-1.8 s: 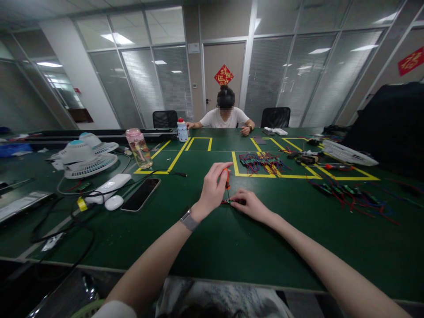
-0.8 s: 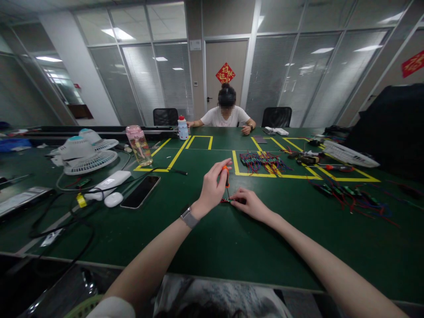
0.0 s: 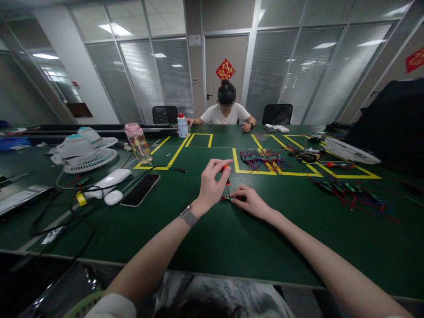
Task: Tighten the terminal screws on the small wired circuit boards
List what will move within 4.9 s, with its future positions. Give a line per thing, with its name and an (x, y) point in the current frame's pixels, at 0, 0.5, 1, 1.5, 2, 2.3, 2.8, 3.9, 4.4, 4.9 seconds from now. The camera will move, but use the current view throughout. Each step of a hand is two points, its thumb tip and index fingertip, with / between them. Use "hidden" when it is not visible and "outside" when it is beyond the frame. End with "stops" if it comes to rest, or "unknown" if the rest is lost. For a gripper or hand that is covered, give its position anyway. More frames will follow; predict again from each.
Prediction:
left hand: (229, 168)/(233, 163) (231, 170)/(232, 166) (233, 171)/(232, 169) (228, 167)/(230, 166) (231, 170)/(232, 163) (225, 168)/(229, 155) (224, 167)/(230, 155) (224, 165)/(229, 158) (224, 165)/(228, 155) (220, 163)/(227, 159)

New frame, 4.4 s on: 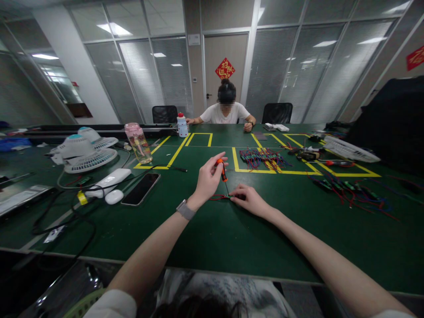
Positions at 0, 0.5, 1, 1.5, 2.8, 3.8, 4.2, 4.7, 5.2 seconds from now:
left hand: (223, 164)/(227, 154) (219, 162)/(226, 158) (222, 164)/(226, 153) (230, 169)/(231, 158) (226, 168)/(232, 155) (226, 165)/(232, 158) (231, 168)/(230, 164) (234, 171)/(235, 164) (234, 170)/(231, 167)

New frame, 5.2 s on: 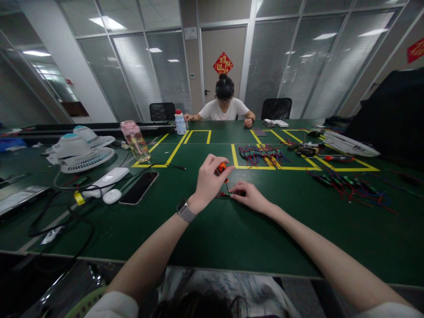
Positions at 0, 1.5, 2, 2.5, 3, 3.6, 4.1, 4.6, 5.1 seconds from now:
left hand: (233, 167)/(231, 163) (231, 166)/(235, 160) (230, 165)/(231, 155) (232, 167)/(233, 160) (231, 166)/(232, 160) (227, 164)/(231, 157) stops

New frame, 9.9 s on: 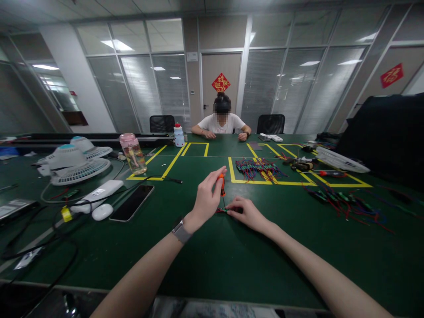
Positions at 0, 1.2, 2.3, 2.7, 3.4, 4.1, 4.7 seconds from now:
left hand: (223, 180)/(228, 168) (229, 183)/(229, 176) (221, 179)/(224, 171) (221, 177)/(224, 169) (223, 178)/(225, 174) (218, 178)/(223, 168) (219, 178)/(222, 165)

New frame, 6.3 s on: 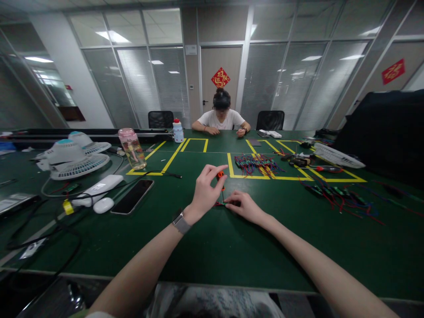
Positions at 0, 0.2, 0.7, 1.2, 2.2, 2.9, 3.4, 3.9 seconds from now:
left hand: (225, 176)/(228, 167) (224, 176)/(227, 166) (222, 175)/(228, 167) (223, 174)/(225, 166) (223, 175)/(224, 170) (218, 173)/(224, 160) (217, 172)/(222, 161) (217, 171)/(224, 164)

